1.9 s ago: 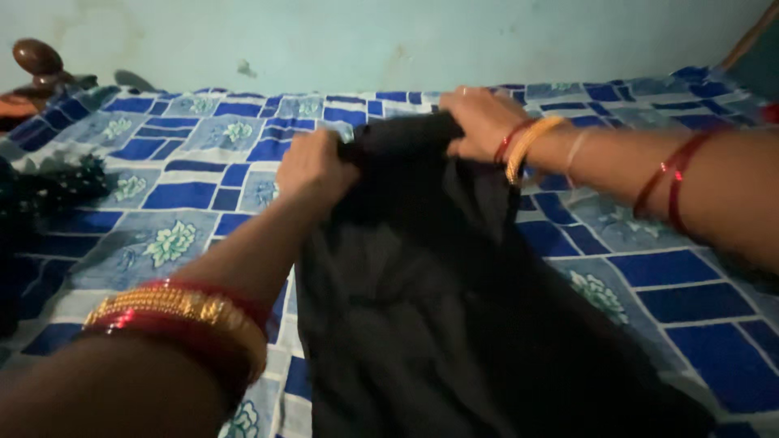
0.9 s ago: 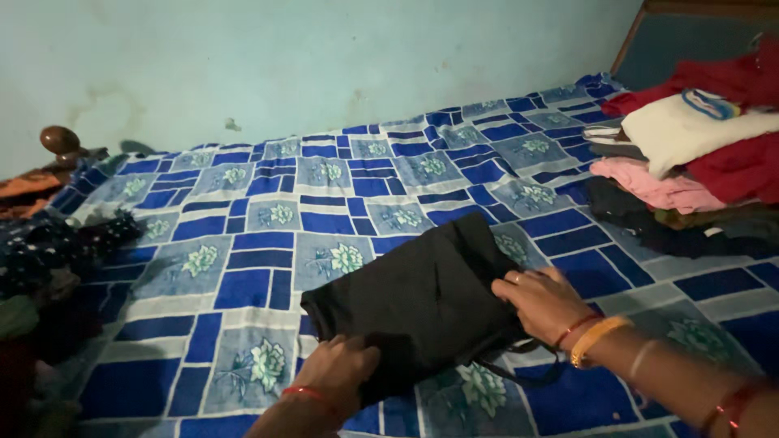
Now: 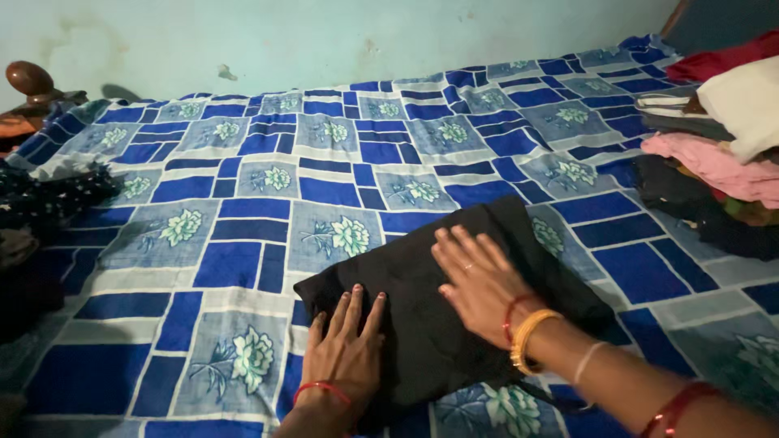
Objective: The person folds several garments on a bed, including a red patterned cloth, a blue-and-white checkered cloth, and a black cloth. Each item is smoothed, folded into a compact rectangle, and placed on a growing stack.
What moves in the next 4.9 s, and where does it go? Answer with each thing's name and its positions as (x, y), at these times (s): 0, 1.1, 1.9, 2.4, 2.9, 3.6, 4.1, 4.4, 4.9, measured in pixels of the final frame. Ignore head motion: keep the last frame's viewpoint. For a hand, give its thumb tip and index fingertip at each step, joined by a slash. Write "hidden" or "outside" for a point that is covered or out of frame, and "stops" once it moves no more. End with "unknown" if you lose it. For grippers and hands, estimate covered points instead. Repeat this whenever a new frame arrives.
black garment with drawstring: (432, 310) (485, 277) outside outside outside outside outside outside hidden
left hand: (378, 338)/(376, 291) (389, 269)/(373, 189) outside outside outside outside outside outside (752, 43)/(633, 4)
right hand: (446, 288)/(442, 245) (533, 274)/(560, 215) outside outside outside outside outside outside outside

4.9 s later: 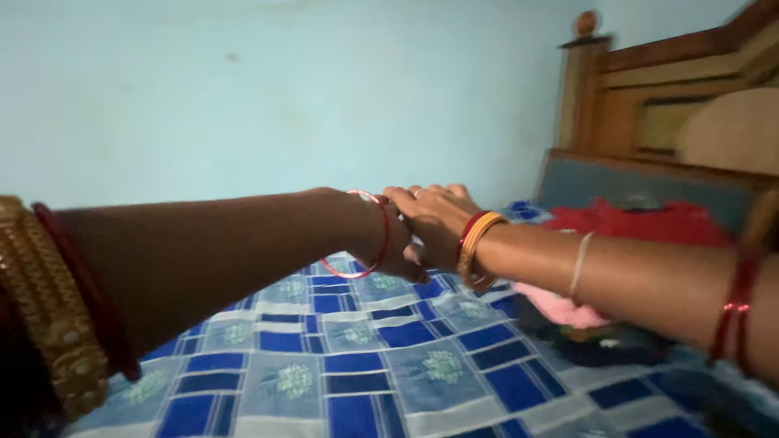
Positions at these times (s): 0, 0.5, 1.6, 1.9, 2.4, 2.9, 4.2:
brown elastic-waist pants: hidden hidden outside outside (47, 426) (292, 368) (373, 367)
left hand: (423, 285)/(403, 253) (33, 369)/(81, 299) outside outside (65, 337)/(114, 308) (253, 281)/(266, 267) (331, 370)/(325, 349)
right hand: (409, 254)/(385, 195) (66, 351)/(58, 296) outside outside (51, 414)/(92, 294) (277, 294)/(278, 279) (353, 317)/(353, 315)

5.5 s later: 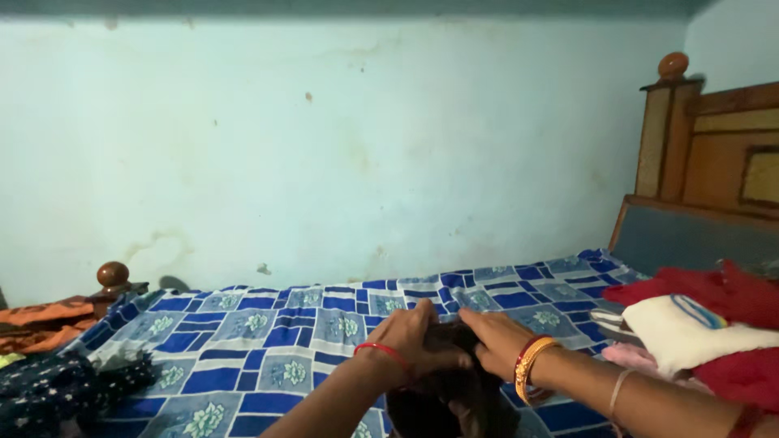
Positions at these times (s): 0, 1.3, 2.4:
brown elastic-waist pants: (450, 392) (449, 312) (464, 108)
left hand: (463, 365)/(427, 327) (326, 243)/(334, 244) outside
right hand: (480, 347)/(464, 324) (533, 238)/(541, 238) outside

